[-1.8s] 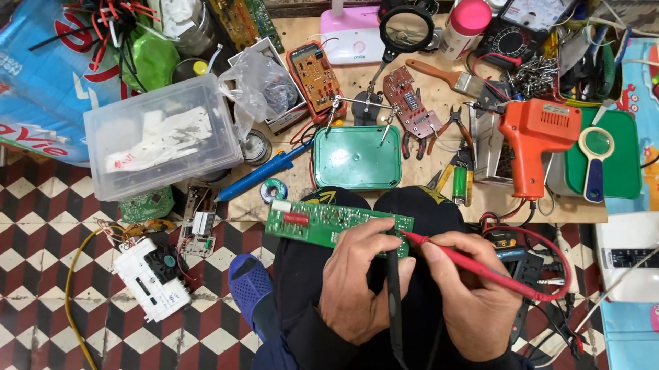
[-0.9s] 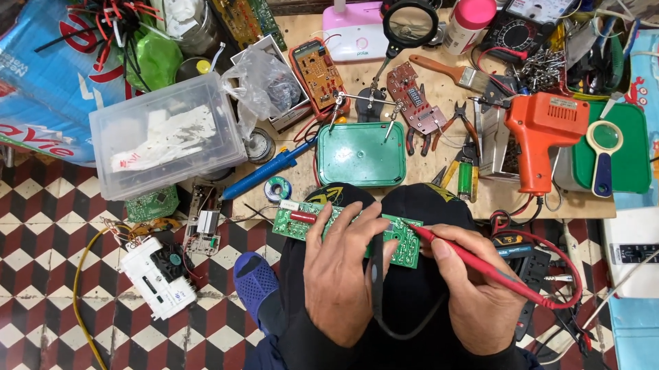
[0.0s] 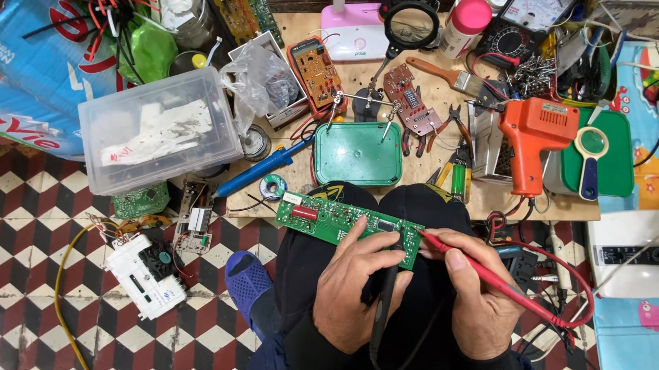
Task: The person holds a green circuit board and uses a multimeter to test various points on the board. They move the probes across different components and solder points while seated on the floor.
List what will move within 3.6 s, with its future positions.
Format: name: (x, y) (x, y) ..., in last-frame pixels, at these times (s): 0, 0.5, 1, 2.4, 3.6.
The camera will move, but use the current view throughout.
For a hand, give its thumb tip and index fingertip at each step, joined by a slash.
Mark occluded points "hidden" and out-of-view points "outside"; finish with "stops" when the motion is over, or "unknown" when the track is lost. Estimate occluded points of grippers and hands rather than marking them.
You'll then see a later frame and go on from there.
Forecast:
red multimeter probe: (488, 275) (487, 273) (487, 273) (490, 272) (449, 252)
left hand: (409, 276)/(401, 256) (413, 285)/(405, 268) (413, 284)/(406, 269) (413, 282)/(402, 268) (385, 244)/(392, 237)
right hand: (451, 252)/(442, 239) (445, 248)/(443, 241) (447, 249)/(447, 241) (447, 249)/(445, 242) (429, 246)/(428, 239)

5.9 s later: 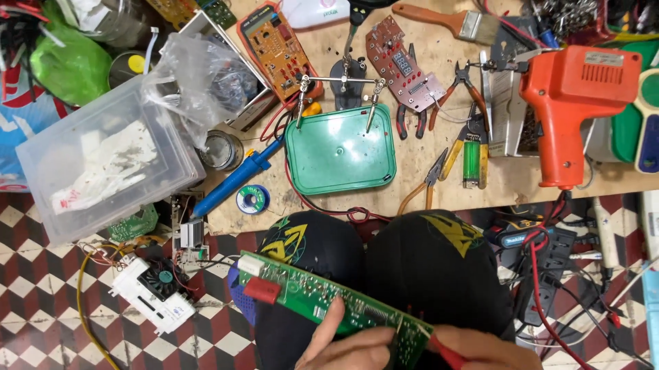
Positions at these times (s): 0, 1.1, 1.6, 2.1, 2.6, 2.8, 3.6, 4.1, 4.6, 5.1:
long green circuit board: (332, 307) (330, 348) (330, 348) (330, 348) (330, 348) (330, 348) (330, 348) (330, 348) (330, 348) (346, 338)
red multimeter probe: (450, 356) outside outside outside outside outside (408, 360) (357, 353) (362, 341) (352, 330)
black multimeter probe: (392, 356) outside outside outside outside outside outside outside outside outside
left hand: (372, 368)/(395, 347) outside outside outside outside outside outside outside outside/(398, 340) (394, 369)/(386, 335)
right hand: (463, 359)/(434, 328) outside/(505, 354) outside/(589, 330) outside outside outside (487, 364)/outside outside outside outside/(494, 347)

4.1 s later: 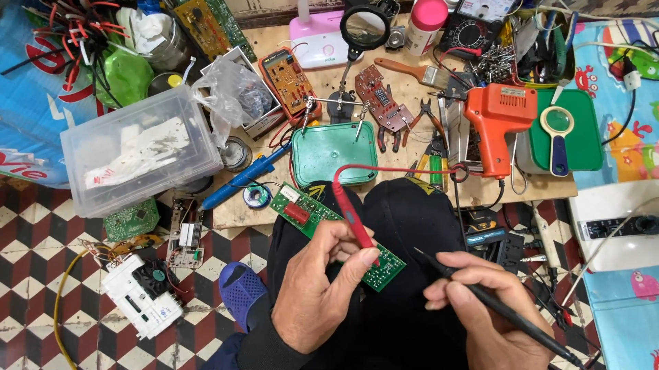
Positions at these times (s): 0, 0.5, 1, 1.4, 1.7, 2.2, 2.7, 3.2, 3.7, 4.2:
long green circuit board: (338, 236) (338, 236) (347, 224) (343, 222) (347, 219) stops
red multimeter probe: (355, 222) (358, 217) (352, 213) (357, 213) (354, 202) stops
black multimeter probe: (496, 307) (491, 307) (487, 286) (466, 287) (469, 287) stops
left hand: (371, 254)/(368, 239) (383, 235)/(381, 222) (379, 231)/(373, 220) (386, 232)/(378, 222) (381, 218)/(373, 209) stops
right hand: (453, 287)/(450, 283) (450, 270)/(441, 262) (452, 255)/(445, 243) (426, 257)/(428, 246) stops

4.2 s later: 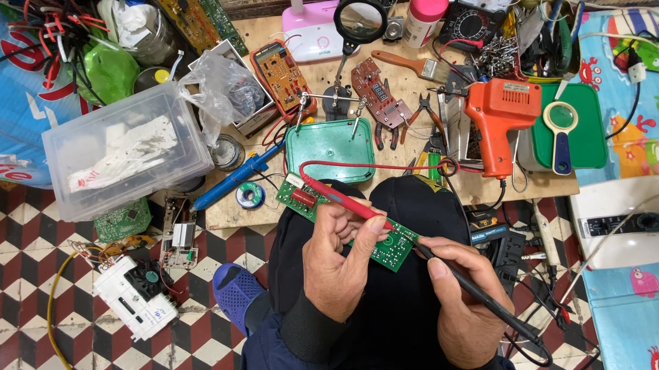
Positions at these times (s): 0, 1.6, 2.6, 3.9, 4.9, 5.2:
long green circuit board: (346, 220) hidden (352, 210) (361, 213) (328, 248) (342, 247)
red multimeter probe: (350, 203) hidden (336, 221) (376, 181) (584, 252) (522, 214)
black multimeter probe: (477, 292) hidden hidden (526, 261) (615, 253) (536, 227)

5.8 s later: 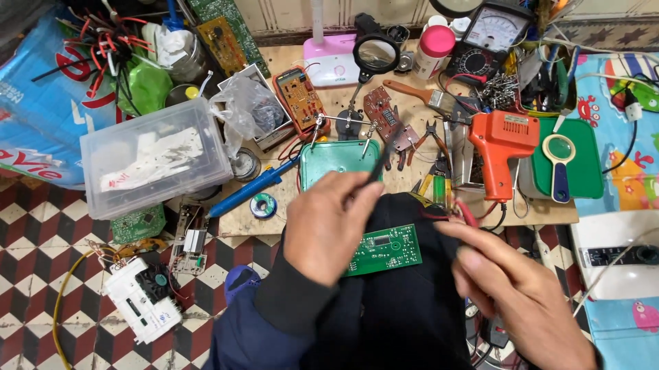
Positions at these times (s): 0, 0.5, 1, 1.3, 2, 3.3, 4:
long green circuit board: (353, 256) (353, 256) (353, 256) (353, 256) (347, 241) (328, 242) (328, 242)
red multimeter probe: (466, 216) (575, 290) (499, 243) (497, 241) (462, 231) (464, 239) (460, 239)
black multimeter probe: (379, 166) (355, 212) (358, 204) (364, 188) (359, 194) (353, 206) (353, 205)
left hand: (380, 189)/(374, 183) (388, 229)/(380, 224) (391, 215)/(375, 206) (393, 207)/(377, 201) (389, 207)/(372, 198) (378, 213)/(370, 205) (379, 213)/(368, 206)
right hand: (467, 253)/(441, 230) (594, 254)/(551, 257) (470, 231)/(472, 224) (454, 227)/(451, 227) (428, 213)/(427, 208) (437, 221)/(436, 222) (431, 221)/(432, 222)

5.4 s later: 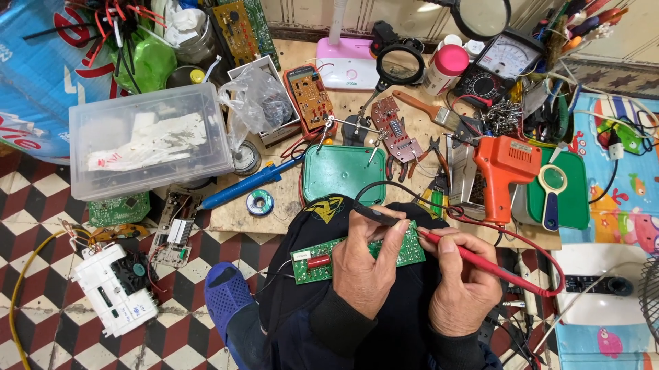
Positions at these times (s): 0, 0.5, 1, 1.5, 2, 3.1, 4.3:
long green circuit board: (358, 252) (354, 257) (358, 256) (380, 256) (421, 248) (429, 261) (374, 268)
red multimeter probe: (480, 262) (474, 263) (478, 262) (507, 288) (534, 291) (505, 288) (487, 303)
black multimeter probe: (378, 216) (376, 219) (377, 219) (380, 248) (391, 236) (409, 238) (379, 241)
left hand: (402, 227)/(392, 218) (401, 227)/(394, 217) (405, 227)/(396, 215) (418, 241)/(418, 237) (425, 237)/(407, 231) (433, 243)/(414, 235) (415, 254)/(402, 242)
right hand: (448, 240)/(447, 240) (441, 240)/(436, 242) (446, 242)/(443, 241) (464, 258)/(462, 258) (492, 258)/(483, 256) (496, 283)/(498, 278) (454, 271)/(454, 271)

